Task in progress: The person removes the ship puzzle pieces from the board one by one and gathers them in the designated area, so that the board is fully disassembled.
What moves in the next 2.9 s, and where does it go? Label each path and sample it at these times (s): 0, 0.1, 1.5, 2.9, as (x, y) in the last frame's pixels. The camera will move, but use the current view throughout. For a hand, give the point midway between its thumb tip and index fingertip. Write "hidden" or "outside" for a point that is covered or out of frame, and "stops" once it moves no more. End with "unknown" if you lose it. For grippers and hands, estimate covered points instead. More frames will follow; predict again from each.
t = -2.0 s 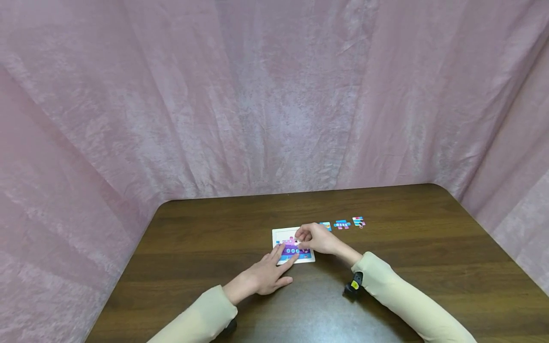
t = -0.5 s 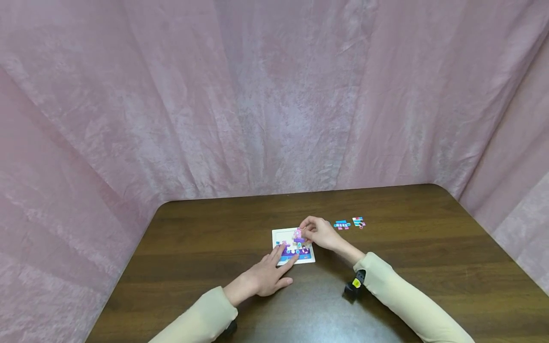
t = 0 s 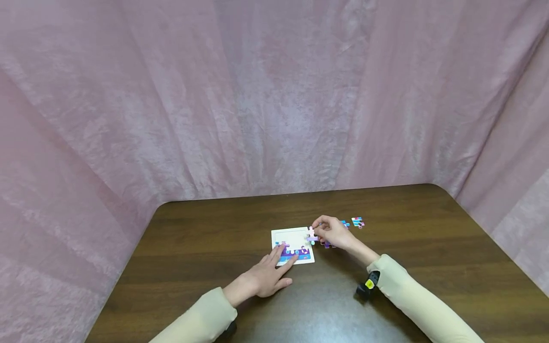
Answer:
pink and purple puzzle piece: (311, 236) (315, 236) (347, 239) (346, 239)
right hand: (311, 229) (314, 229) (346, 233) (300, 238)

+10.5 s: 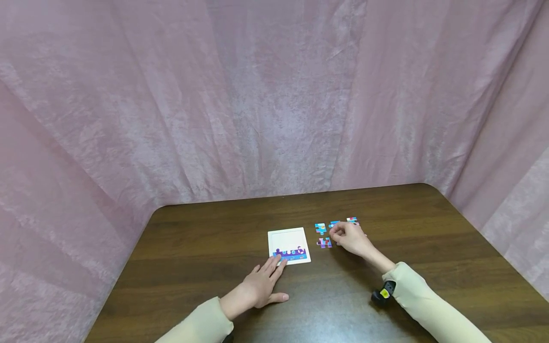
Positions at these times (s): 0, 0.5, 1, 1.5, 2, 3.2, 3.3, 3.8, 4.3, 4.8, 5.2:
puzzle piece with lifebuoy: (301, 252) (301, 252) (301, 252) (301, 253) (302, 252) (311, 252) (313, 253) (325, 259) (328, 262) stops
right hand: (329, 235) (312, 240) (301, 250) (298, 252) (299, 250) (307, 244) (310, 245) (321, 251) (325, 255) stops

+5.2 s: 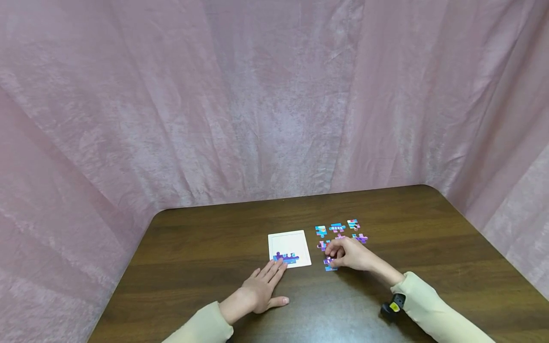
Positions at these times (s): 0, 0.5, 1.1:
right hand: (326, 260) (316, 258) (305, 256)

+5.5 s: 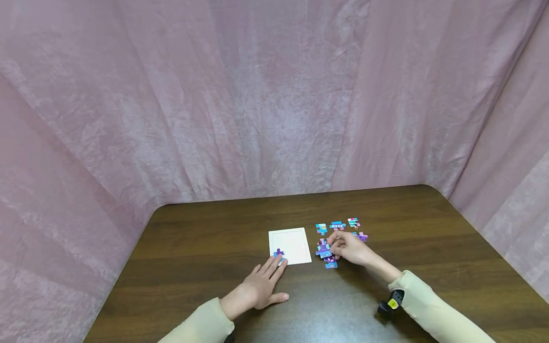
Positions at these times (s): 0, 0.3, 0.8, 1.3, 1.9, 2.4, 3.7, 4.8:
puzzle piece with portholes and water: (324, 251) (329, 251) (337, 254) (338, 255) (344, 257) (349, 258) stops
right hand: (326, 247) (331, 247) (337, 248) (339, 250) (345, 251) (349, 254) (349, 247) (328, 245)

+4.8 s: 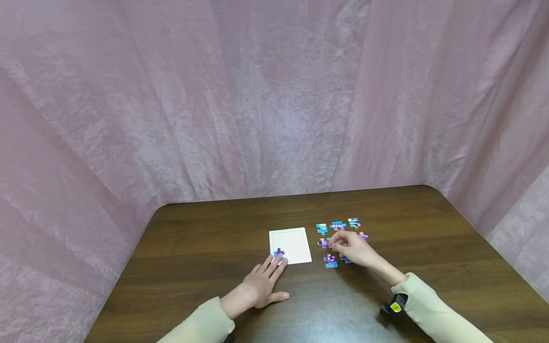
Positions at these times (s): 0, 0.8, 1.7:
right hand: (328, 245) (312, 248) (301, 256)

